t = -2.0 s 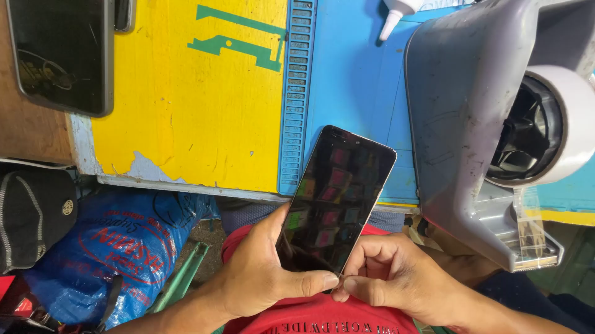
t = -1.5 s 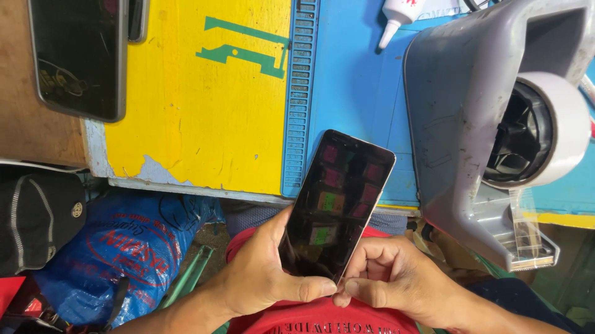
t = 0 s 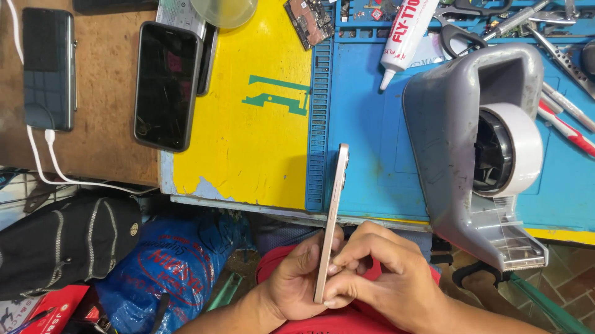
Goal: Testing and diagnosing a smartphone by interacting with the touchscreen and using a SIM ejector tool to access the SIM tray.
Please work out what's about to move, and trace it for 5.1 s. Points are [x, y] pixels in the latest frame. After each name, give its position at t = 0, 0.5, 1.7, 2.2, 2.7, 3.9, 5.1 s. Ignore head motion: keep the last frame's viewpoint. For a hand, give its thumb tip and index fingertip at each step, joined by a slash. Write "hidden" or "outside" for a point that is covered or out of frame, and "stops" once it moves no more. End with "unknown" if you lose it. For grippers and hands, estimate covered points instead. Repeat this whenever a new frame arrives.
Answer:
smartphone with rose-gold frame: [332, 223] [345, 225] [365, 238] [338, 233] [306, 231] [345, 248] [349, 254]
left hand: [318, 252]/[335, 250] [332, 256]/[348, 247] [318, 263]/[307, 267] outside/[313, 244] [266, 226]/[268, 235] [348, 234]/[347, 221] [362, 243]/[355, 201]
right hand: [323, 288]/[334, 267] [353, 245]/[349, 240] [377, 248]/[375, 226] [345, 256]/[348, 250] [349, 256]/[349, 219] [554, 283]/[519, 235] [523, 280]/[519, 279]

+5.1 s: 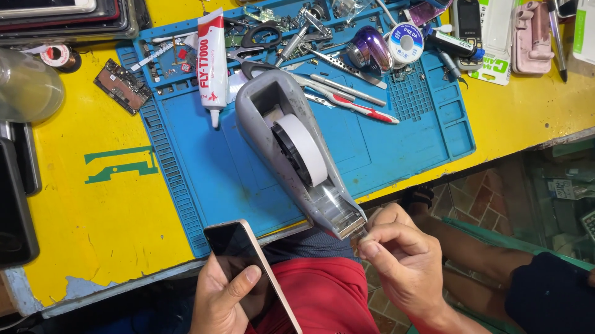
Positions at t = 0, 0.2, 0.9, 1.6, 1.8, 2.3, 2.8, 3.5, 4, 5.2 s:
smartphone with rose-gold frame: [252, 282] [255, 284] [221, 305] [219, 312] [222, 311] [223, 310] [217, 313] [215, 325] [208, 333] [142, 312]
strip of clear tape: [360, 238] [352, 243] [301, 280] [250, 318] [252, 316] [245, 318] [241, 323] hidden hidden hidden
left hand: [255, 267]/[246, 230] [261, 269]/[253, 225] [217, 282]/[230, 261] [225, 307]/[225, 286] [224, 308]/[225, 287] [228, 317]/[225, 287] [221, 327]/[223, 279] [211, 301]/[228, 289] [196, 308]/[237, 276] [133, 307]/[126, 260]
right hand: [362, 244]/[361, 244] [361, 236]/[357, 236] outside/[239, 323] [257, 321]/[259, 320] [257, 323]/[262, 319] [255, 322]/[259, 318] [252, 320]/[255, 319] [227, 324]/[230, 320] [217, 302]/[225, 296] [203, 289]/[183, 270]

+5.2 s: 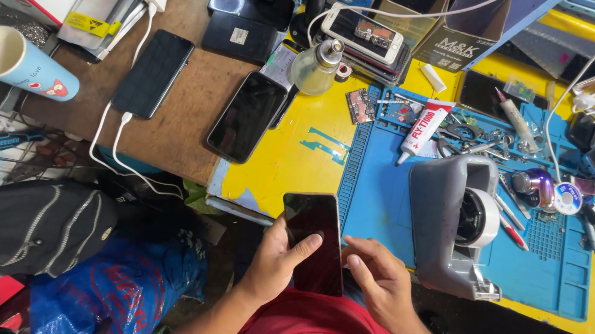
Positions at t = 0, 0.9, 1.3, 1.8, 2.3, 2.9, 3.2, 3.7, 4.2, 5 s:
smartphone with rose-gold frame: [314, 245] [319, 227] [325, 234] [278, 257] [262, 267] [277, 260] [308, 223] [324, 206] [327, 201] [326, 220]
left hand: [320, 237]/[321, 206] [323, 221]/[320, 202] [327, 233]/[316, 212] [281, 262]/[267, 242] [269, 273]/[255, 249] [283, 265]/[267, 238] [312, 218]/[304, 196] [330, 203]/[325, 180] [298, 181]/[314, 162] [280, 206]/[327, 193]
right hand: [353, 261]/[346, 238] [353, 243]/[346, 223] [357, 250]/[352, 231] [314, 267]/[307, 247] [300, 275]/[292, 253] [312, 269]/[306, 248] [343, 236]/[335, 217] [356, 223]/[351, 205] [361, 222]/[357, 195] [340, 248]/[348, 213]

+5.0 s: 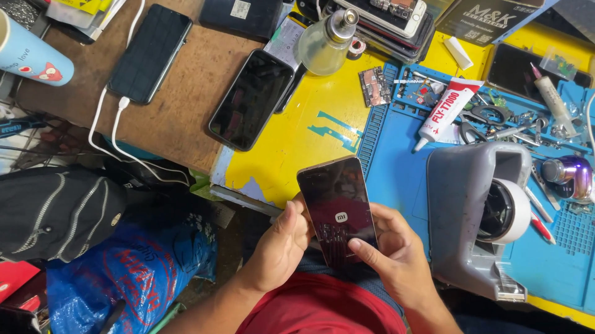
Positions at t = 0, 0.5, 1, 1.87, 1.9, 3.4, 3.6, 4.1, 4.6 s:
smartphone with rose-gold frame: [339, 215] [338, 246] [347, 270] [366, 271] [365, 272] [361, 263] [366, 269] stops
strip of clear tape: hidden hidden hidden hidden hidden [489, 305] [459, 308] [385, 315] [377, 311]
left hand: [289, 202]/[340, 187] [287, 227]/[316, 217] [346, 281]/[355, 261] [368, 290]/[367, 266] [366, 290]/[364, 269] [368, 300]/[367, 263] [374, 311]/[371, 271] [377, 301]/[371, 275] [375, 294]/[366, 276]
right hand: [353, 244]/[362, 206] [367, 252]/[374, 210] [381, 254]/[395, 202] [511, 305]/[501, 282] [512, 306]/[505, 283] [494, 308]/[487, 308] [489, 300]/[487, 298] [394, 314]/[395, 325] [383, 311]/[386, 322]

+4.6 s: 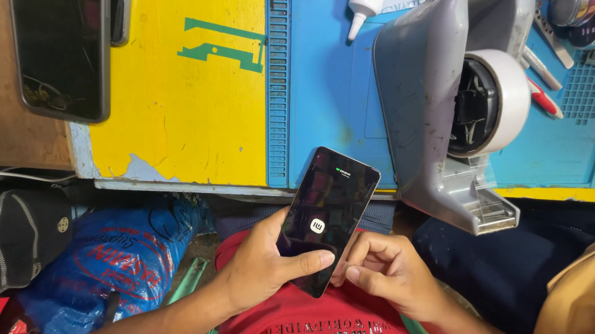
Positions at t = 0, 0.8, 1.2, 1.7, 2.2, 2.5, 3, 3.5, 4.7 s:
smartphone with rose-gold frame: [325, 221] [326, 222] [327, 223] [328, 222] [328, 222] [327, 225] [316, 230] [301, 227] [326, 212]
strip of clear tape: [339, 270] [334, 279] [332, 291] [330, 290] [331, 292] hidden hidden hidden hidden
left hand: [331, 256]/[324, 229] [328, 262]/[324, 224] [326, 284]/[323, 221] [326, 297]/[323, 219] [331, 277]/[324, 221] [325, 248]/[326, 222] [307, 247]/[318, 232] [292, 245]/[309, 238] [337, 231]/[331, 199]
right hand: [346, 270]/[352, 280] [338, 280]/[345, 289] [336, 294]/[342, 300] [335, 294]/[342, 298] [334, 295]/[342, 301] [335, 298]/[339, 302] [320, 302]/[321, 306] [297, 295]/[312, 277] [501, 238]/[489, 212]

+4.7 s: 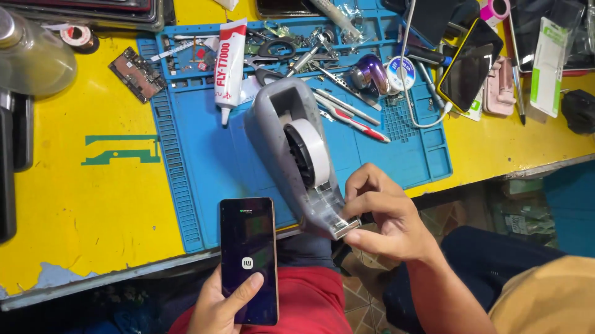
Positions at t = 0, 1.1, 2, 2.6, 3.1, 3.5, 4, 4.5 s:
smartphone with rose-gold frame: [248, 261] [248, 258] [248, 261] [250, 260] [250, 260] [251, 261] [242, 268] [223, 272]
strip of clear tape: hidden [352, 240] [267, 295] [267, 292] [264, 294] hidden hidden hidden
left hand: [259, 274]/[254, 248] [264, 270]/[256, 245] [255, 283]/[252, 263] [255, 287]/[251, 260] [255, 282]/[250, 266] [252, 281]/[250, 265] [238, 273]/[252, 258] [216, 269]/[237, 268]
right hand: [347, 237]/[340, 221] [353, 245]/[352, 246] [274, 291]/[281, 299] [273, 295]/[278, 299] [269, 295]/[274, 301] [269, 295]/[275, 301] [256, 297]/[256, 302] [224, 280]/[235, 278]

